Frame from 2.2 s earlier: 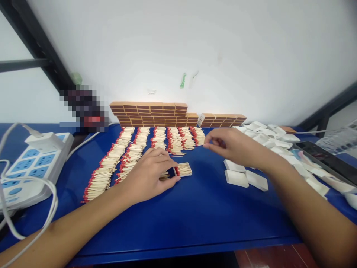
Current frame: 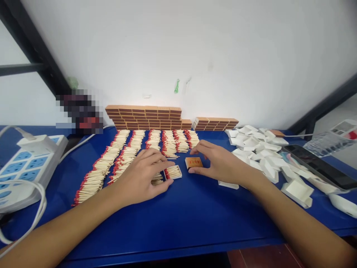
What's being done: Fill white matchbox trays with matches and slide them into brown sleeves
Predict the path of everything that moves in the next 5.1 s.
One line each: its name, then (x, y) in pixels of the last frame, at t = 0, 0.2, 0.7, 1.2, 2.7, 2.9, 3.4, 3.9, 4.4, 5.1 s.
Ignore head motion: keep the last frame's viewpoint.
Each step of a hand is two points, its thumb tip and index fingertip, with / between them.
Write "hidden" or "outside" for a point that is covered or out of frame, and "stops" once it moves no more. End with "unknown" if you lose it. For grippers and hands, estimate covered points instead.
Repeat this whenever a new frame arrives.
white tray full of matches: (173, 173) (173, 173) (173, 172) (173, 167) (173, 159) (172, 157) (168, 186) (169, 180) (172, 177) (177, 176)
brown matchbox sleeve: (194, 162) (195, 163) (194, 164) (190, 168) (188, 157) (188, 157) (177, 178) (172, 170) (174, 167) (176, 165)
left hand: (171, 178)/(177, 167) (172, 179)/(177, 172) (171, 176)/(176, 162) (170, 173)/(173, 156) (173, 164)/(168, 153) (173, 164)/(166, 151) (179, 207)/(175, 170) (182, 193)/(177, 154) (182, 184)/(176, 161) (180, 179)/(173, 153)
right hand: (191, 168)/(193, 158) (196, 169)/(191, 162) (197, 172)/(188, 159) (191, 176)/(189, 167) (187, 167)/(187, 153) (184, 169)/(186, 152) (183, 191)/(176, 169) (180, 179)/(167, 155) (172, 187)/(169, 158) (178, 181)/(172, 152)

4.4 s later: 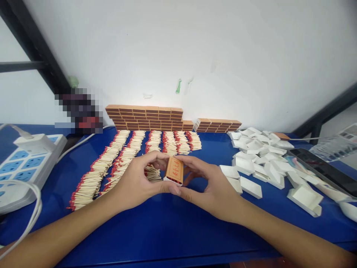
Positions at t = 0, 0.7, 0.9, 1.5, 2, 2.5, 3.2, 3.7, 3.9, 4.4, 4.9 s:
white tray full of matches: (172, 182) (178, 179) (177, 178) (177, 175) (176, 173) (178, 167) (196, 124) (197, 122) stops
brown matchbox sleeve: (175, 170) (177, 168) (177, 166) (176, 168) (173, 164) (179, 159) (203, 119) stops
brown matchbox sleeve: (188, 123) (188, 123) (188, 123) (188, 123) (188, 123) (188, 123) (188, 123) (188, 123) (186, 122) (190, 133) (184, 197)
left hand: (183, 189)/(176, 164) (181, 184)/(174, 156) (181, 184)/(173, 152) (179, 180)/(174, 153) (178, 180)/(169, 153) (176, 177)/(173, 148) (167, 173)/(174, 164) (167, 174)/(173, 169) (166, 173)/(172, 169) (164, 167)/(169, 160) (174, 186)/(175, 169)
right hand: (172, 192)/(169, 161) (178, 185)/(173, 154) (180, 182)/(175, 153) (180, 181)/(173, 154) (180, 180)/(177, 163) (190, 164)/(179, 155) (206, 118)/(204, 119) (189, 126)/(190, 124) (189, 125)/(190, 124) (194, 135)/(195, 138) (192, 150)/(193, 154)

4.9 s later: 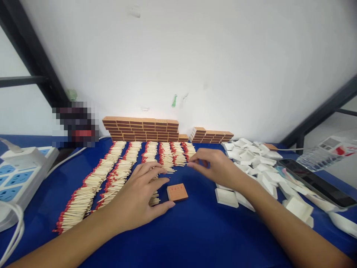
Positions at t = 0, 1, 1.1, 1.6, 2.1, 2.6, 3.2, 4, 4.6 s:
white matchbox tray: (224, 186) (210, 173) (193, 177) (177, 191) (175, 192) (174, 190) (173, 188) (175, 195) (175, 195)
left hand: (172, 201)/(172, 183) (177, 217)/(178, 199) (174, 199)/(176, 185) (173, 195)/(175, 191) (170, 195)/(170, 194) (171, 197)/(173, 182) (168, 195)/(168, 185) (169, 202)/(170, 191) (169, 203)/(169, 190)
right hand: (189, 163)/(190, 166) (209, 170)/(211, 172) (194, 171)/(197, 174) (185, 165)/(186, 167) (186, 168)/(190, 171) (184, 168)/(187, 171) (181, 180)/(186, 184) (178, 177)/(180, 180) (177, 178)/(177, 178)

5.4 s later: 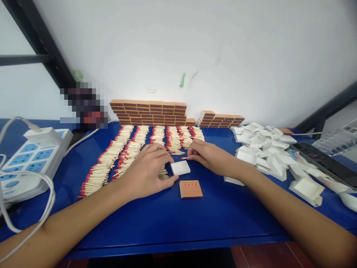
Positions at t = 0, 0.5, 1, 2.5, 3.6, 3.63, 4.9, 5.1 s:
red-tipped match: (186, 158) (182, 172) (182, 172) (181, 172) (180, 169) (180, 169) hidden hidden
red-tipped match: hidden hidden hidden (188, 149) (186, 151) (185, 153) (179, 169) (180, 169)
right hand: (189, 155)/(192, 158) (189, 154)/(190, 157) (195, 150)/(196, 153) (193, 149)/(194, 152) (191, 150)/(192, 153) (190, 152)/(191, 155) (196, 149)/(198, 152) (193, 150)/(194, 152)

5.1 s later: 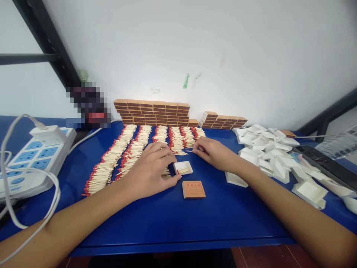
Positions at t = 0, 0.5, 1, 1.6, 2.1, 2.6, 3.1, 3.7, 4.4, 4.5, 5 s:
red-tipped match: hidden hidden (188, 150) (190, 151) (190, 152) (183, 166) hidden hidden hidden hidden hidden
right hand: (196, 150)/(196, 153) (194, 149)/(195, 150) (193, 148)/(193, 150) (195, 150)/(199, 152) (195, 150)/(197, 153) (188, 163)/(192, 166) (198, 148)/(199, 151) (194, 149)/(196, 151) (193, 150)/(193, 150) (196, 148)/(195, 148) (195, 149)/(196, 152)

